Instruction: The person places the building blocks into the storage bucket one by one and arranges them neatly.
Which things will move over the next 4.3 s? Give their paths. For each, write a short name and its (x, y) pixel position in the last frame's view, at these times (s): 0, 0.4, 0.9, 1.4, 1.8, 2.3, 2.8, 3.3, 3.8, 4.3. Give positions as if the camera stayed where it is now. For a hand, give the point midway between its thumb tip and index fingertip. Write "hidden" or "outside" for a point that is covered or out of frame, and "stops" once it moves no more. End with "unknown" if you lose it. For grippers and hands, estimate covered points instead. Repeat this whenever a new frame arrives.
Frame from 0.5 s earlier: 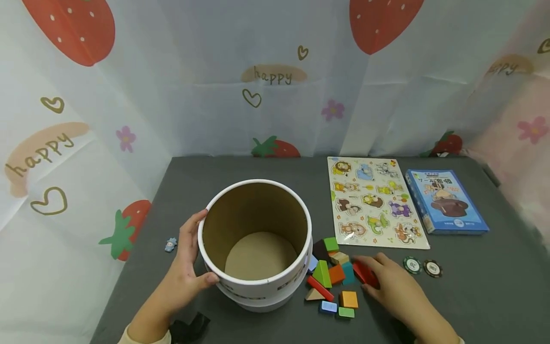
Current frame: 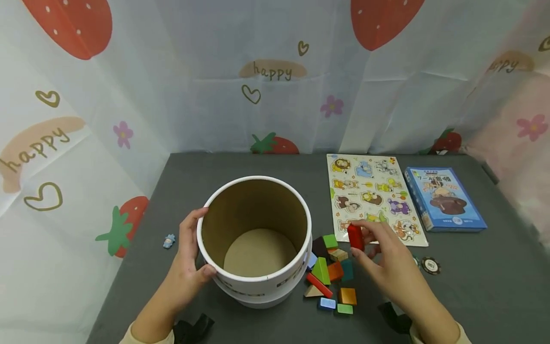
red rectangular block: (356, 237) (300, 207) (250, 221) (257, 261) stops
yellow-orange square block: (347, 296) (347, 296) (347, 296) (347, 296) (347, 296) (349, 292) (351, 296) (356, 267) (316, 216) (271, 213)
right hand: (344, 233) (296, 203) (249, 217) (254, 220) (323, 221) (328, 286) (331, 288) (342, 262) (309, 223) (263, 216)

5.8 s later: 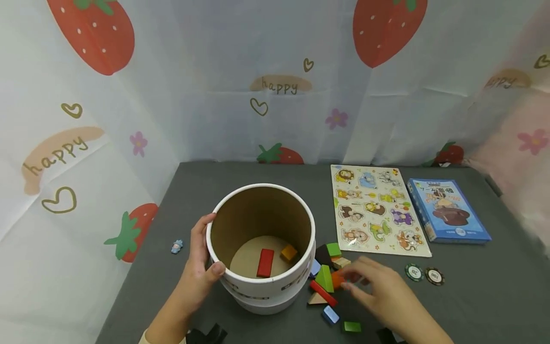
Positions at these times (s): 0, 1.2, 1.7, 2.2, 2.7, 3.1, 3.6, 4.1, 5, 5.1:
green square block: (352, 327) (351, 290) (304, 228) (271, 238) (282, 268) stops
light blue square block: (330, 315) (330, 315) (330, 315) (330, 315) (330, 315) (330, 315) (330, 325) (338, 307) (270, 223) (264, 230)
right hand: (332, 273) (333, 284) (291, 228) (262, 239) (274, 231) (318, 279) (311, 320) (322, 300) (261, 223) (257, 228)

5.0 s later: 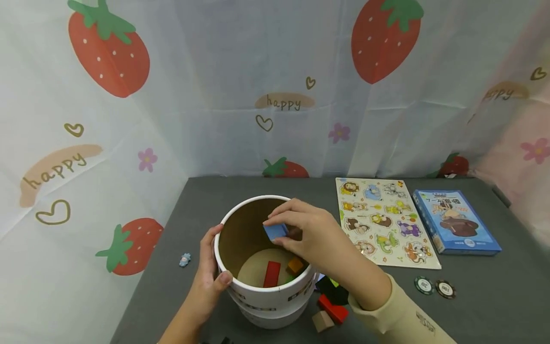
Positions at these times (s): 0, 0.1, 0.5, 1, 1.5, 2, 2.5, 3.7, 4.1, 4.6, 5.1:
light blue square block: (276, 231) (270, 238) (292, 275) hidden hidden hidden hidden hidden hidden hidden hidden
green square block: hidden hidden hidden hidden (341, 262) (344, 273) (345, 282) (341, 248) (288, 239) (270, 275) hidden
dark brown block: (331, 263) (331, 263) (331, 263) (331, 263) (331, 263) (331, 263) (331, 263) (331, 263) (328, 252) (325, 241) (323, 233)
right hand: (267, 231) (263, 237) (298, 222) (324, 266) (323, 279) (329, 281) (330, 276) (329, 246) (280, 239) (266, 238) (310, 223)

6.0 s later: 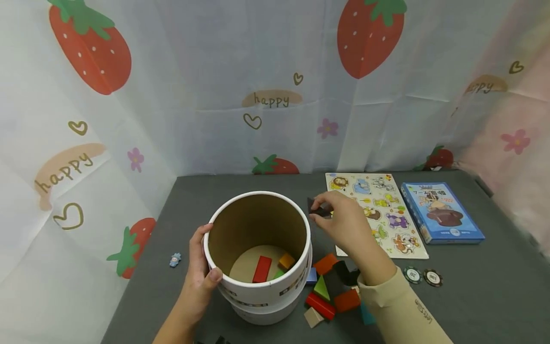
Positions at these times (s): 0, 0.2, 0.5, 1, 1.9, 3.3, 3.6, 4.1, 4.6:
dark brown block: (318, 207) (318, 197) (277, 229) (248, 277) stops
orange rectangular block: (347, 301) (347, 301) hidden hidden (353, 302) (264, 272) hidden hidden hidden
printed wooden square block: hidden hidden hidden hidden hidden (360, 306) (360, 306) (360, 306) (353, 297)
right hand: (306, 213) (304, 204) (268, 231) (274, 240) (340, 298) (254, 233) (302, 230) (349, 298) (340, 301)

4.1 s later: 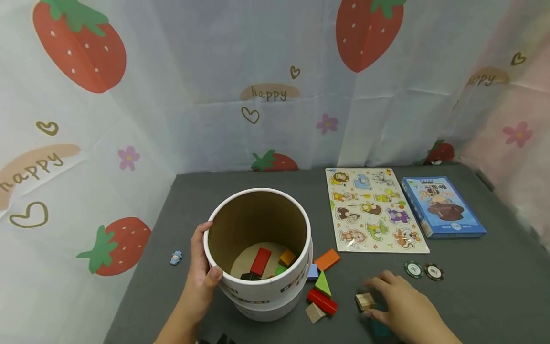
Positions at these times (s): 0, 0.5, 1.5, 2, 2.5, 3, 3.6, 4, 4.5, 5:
teal triangular block: (379, 327) (366, 306) (311, 215) (262, 237) (271, 269) stops
printed wooden square block: (364, 302) (355, 294) (331, 278) (331, 278) (331, 278) (334, 278) (339, 284) (328, 244) (260, 228) hidden
right hand: (351, 294) (342, 297) (296, 217) (255, 245) (287, 213) (325, 275) (326, 280) (316, 239) (255, 227) (270, 212)

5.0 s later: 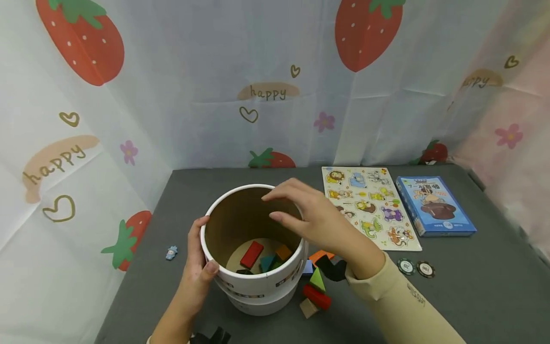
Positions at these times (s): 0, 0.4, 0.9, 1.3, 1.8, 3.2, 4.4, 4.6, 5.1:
plain wooden triangular block: (308, 308) (308, 308) (309, 311) (311, 301) (321, 229) hidden hidden hidden hidden
right hand: (267, 208) (305, 258) (298, 308) (298, 293) (312, 220) (292, 218) (313, 301) (310, 297) (306, 280)

